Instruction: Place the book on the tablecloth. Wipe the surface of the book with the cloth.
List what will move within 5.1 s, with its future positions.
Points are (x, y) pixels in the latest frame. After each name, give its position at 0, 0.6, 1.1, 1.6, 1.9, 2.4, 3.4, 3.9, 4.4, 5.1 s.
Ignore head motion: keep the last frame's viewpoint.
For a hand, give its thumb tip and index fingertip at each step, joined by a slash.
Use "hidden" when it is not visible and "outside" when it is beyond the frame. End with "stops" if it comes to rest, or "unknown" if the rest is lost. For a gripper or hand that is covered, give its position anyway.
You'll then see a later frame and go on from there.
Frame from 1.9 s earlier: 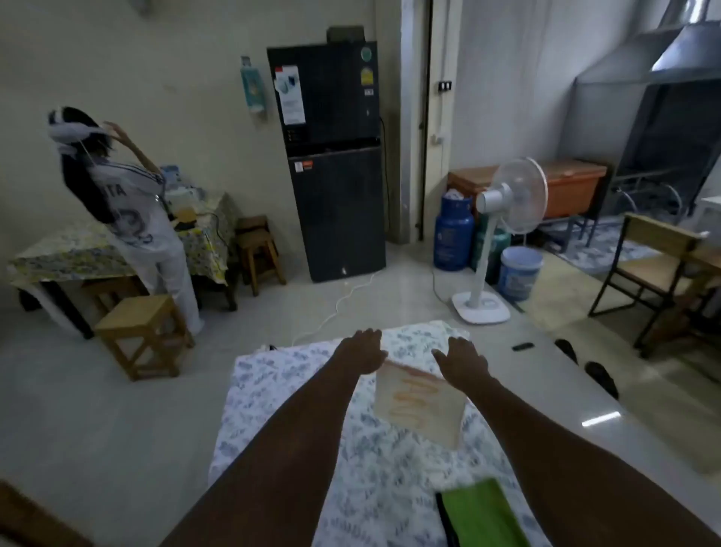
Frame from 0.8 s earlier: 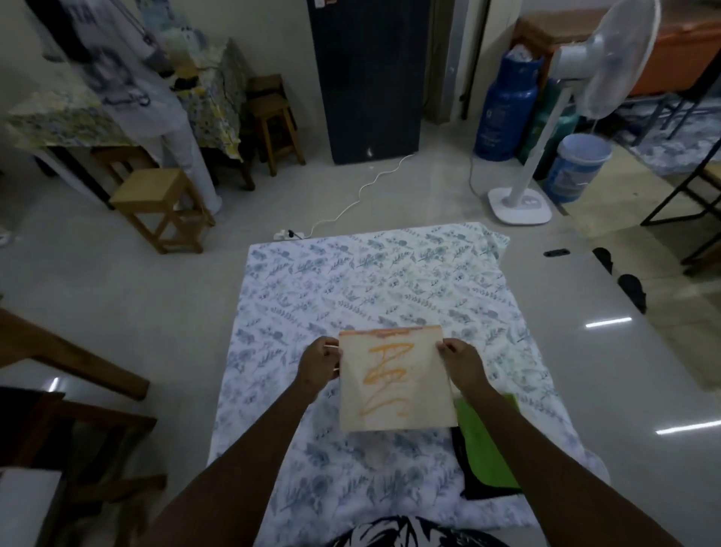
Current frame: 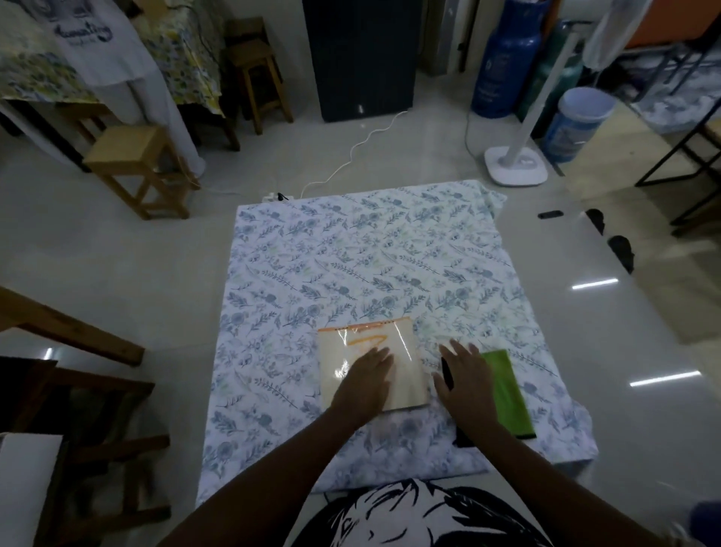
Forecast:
green cloth with black edge: (493, 396) (479, 392) (402, 350) (390, 358) (385, 361) (372, 353) (342, 370) (376, 381) (361, 389) (354, 383)
left hand: (389, 382)/(392, 355) (396, 398)/(395, 367) (346, 410)/(322, 359) (342, 416)/(321, 358) (342, 417)/(321, 358) (343, 415)/(314, 357) (342, 415)/(304, 358) (343, 418)/(324, 355) (333, 419)/(324, 353) (334, 421)/(310, 352)
right hand: (437, 379)/(447, 354) (465, 395)/(457, 372) (375, 354)/(378, 328) (367, 369)/(365, 346) (372, 361)/(367, 340) (358, 351)/(358, 330) (341, 384)/(331, 364) (370, 391)/(360, 366) (353, 408)/(346, 389) (348, 408)/(335, 388)

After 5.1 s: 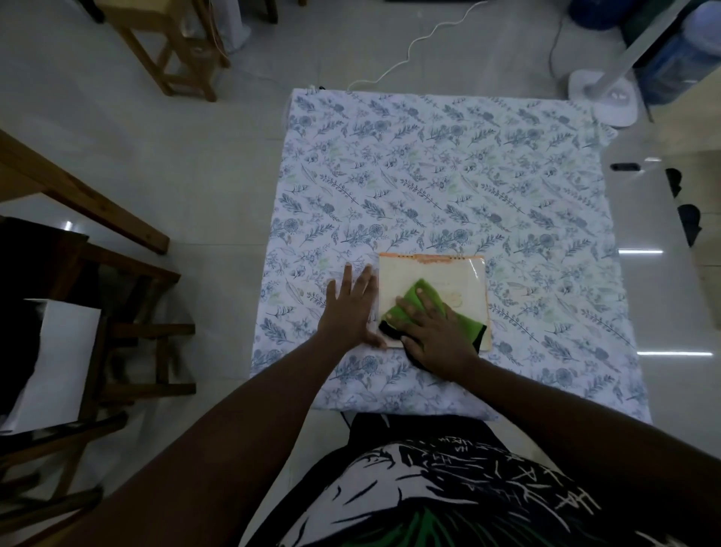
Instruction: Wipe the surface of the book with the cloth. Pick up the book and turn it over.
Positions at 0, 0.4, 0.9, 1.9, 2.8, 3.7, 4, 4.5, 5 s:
green cloth with black edge: (431, 319) (423, 320) (441, 319) (466, 328) (419, 313) (579, 361) (592, 368) stops
left hand: (388, 349)/(368, 275) (389, 346)/(363, 276) (389, 351)/(371, 277) (383, 340)/(373, 274) (387, 347)/(354, 281) (444, 342)/(442, 298) (412, 316)/(383, 280) (398, 295)/(376, 286) (397, 294)/(374, 285)
right hand: (405, 339)/(392, 317) (400, 342)/(383, 317) (422, 328)/(410, 305) (434, 324)/(435, 294) (391, 319)/(382, 288) (517, 339)/(532, 312) (488, 314)/(488, 308) (487, 302)/(493, 312) (482, 300)/(490, 308)

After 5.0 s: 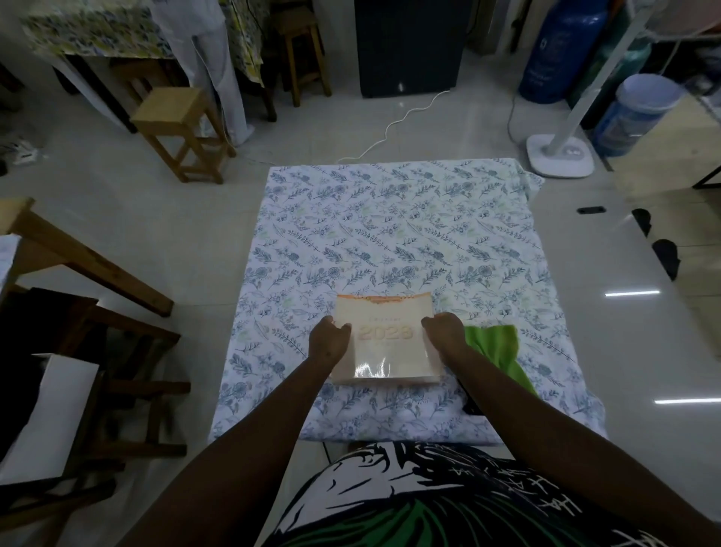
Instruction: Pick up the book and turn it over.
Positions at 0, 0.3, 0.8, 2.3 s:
cream book with orange binding: (385, 337) (388, 322) (386, 262) (305, 195)
left hand: (347, 323)/(331, 318) (343, 302)/(333, 302) (343, 254)/(337, 242) (257, 182)/(254, 174)
right hand: (426, 324)/(429, 330) (427, 301)/(437, 309) (434, 247)/(440, 246) (341, 180)/(349, 180)

